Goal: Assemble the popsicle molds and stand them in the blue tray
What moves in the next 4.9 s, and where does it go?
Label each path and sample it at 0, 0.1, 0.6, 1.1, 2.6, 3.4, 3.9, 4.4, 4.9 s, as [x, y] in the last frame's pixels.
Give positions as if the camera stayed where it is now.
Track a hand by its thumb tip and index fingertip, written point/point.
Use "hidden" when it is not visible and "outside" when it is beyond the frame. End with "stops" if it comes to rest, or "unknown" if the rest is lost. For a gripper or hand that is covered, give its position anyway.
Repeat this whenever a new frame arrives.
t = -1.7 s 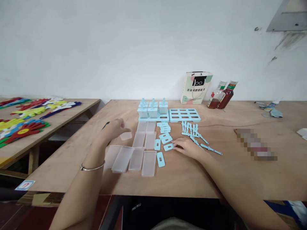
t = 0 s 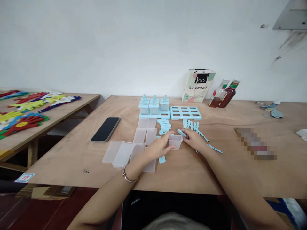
translucent popsicle mold cup: [175, 142] [176, 142] [175, 143] [175, 145] [175, 144] [176, 145] [162, 112] [166, 113] [165, 112]
light blue slotted mold lid: [182, 133] [181, 131] [178, 137] [175, 139] [176, 139] [175, 139] [165, 106] stops
light blue popsicle stick: [204, 136] [204, 136] [204, 136] [204, 136] [184, 130] [177, 134] [165, 102] stops
left hand: [173, 146]/[175, 134] [174, 146]/[175, 134] [174, 147]/[173, 132] [174, 147]/[175, 132] [174, 147]/[177, 134] [176, 143]/[176, 138] [164, 111]/[164, 109] [162, 108]/[164, 107] [161, 112]/[164, 106]
right hand: [184, 136]/[179, 132] [183, 133]/[180, 131] [180, 134]/[178, 136] [175, 135]/[176, 137] [184, 129]/[184, 130] [176, 137]/[176, 137] [187, 126]/[184, 126] [183, 130]/[180, 129] [181, 131]/[178, 133]

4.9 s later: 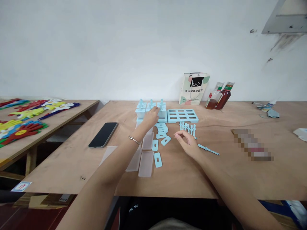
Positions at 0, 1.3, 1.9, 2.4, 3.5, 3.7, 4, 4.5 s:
translucent popsicle mold cup: [118, 160] [118, 160] [122, 181] [132, 170] [169, 140] [169, 141] [170, 145] [170, 146]
light blue slotted mold lid: [158, 160] [158, 160] [158, 160] [158, 160] [164, 164] [168, 157] [172, 139] [170, 140]
left hand: [157, 115]/[160, 110] [119, 131]/[114, 132] [112, 116]/[111, 119] [126, 115]/[128, 115] [170, 143]/[172, 133] [171, 144]/[171, 140] [173, 147]/[171, 144] [172, 147]/[173, 131]
right hand: [176, 134]/[174, 137] [172, 140]/[169, 140] [123, 211]/[123, 186] [139, 179]/[134, 176] [167, 169]/[166, 162] [171, 161]/[168, 153] [175, 142]/[174, 137] [171, 143]/[170, 137]

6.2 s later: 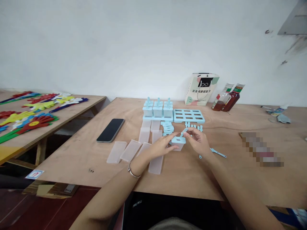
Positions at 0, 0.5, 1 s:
left hand: [179, 147]/[182, 133] [179, 147]/[181, 135] [177, 147]/[178, 138]
right hand: [185, 132]/[185, 132] [179, 138]/[180, 140] [178, 147]/[178, 139]

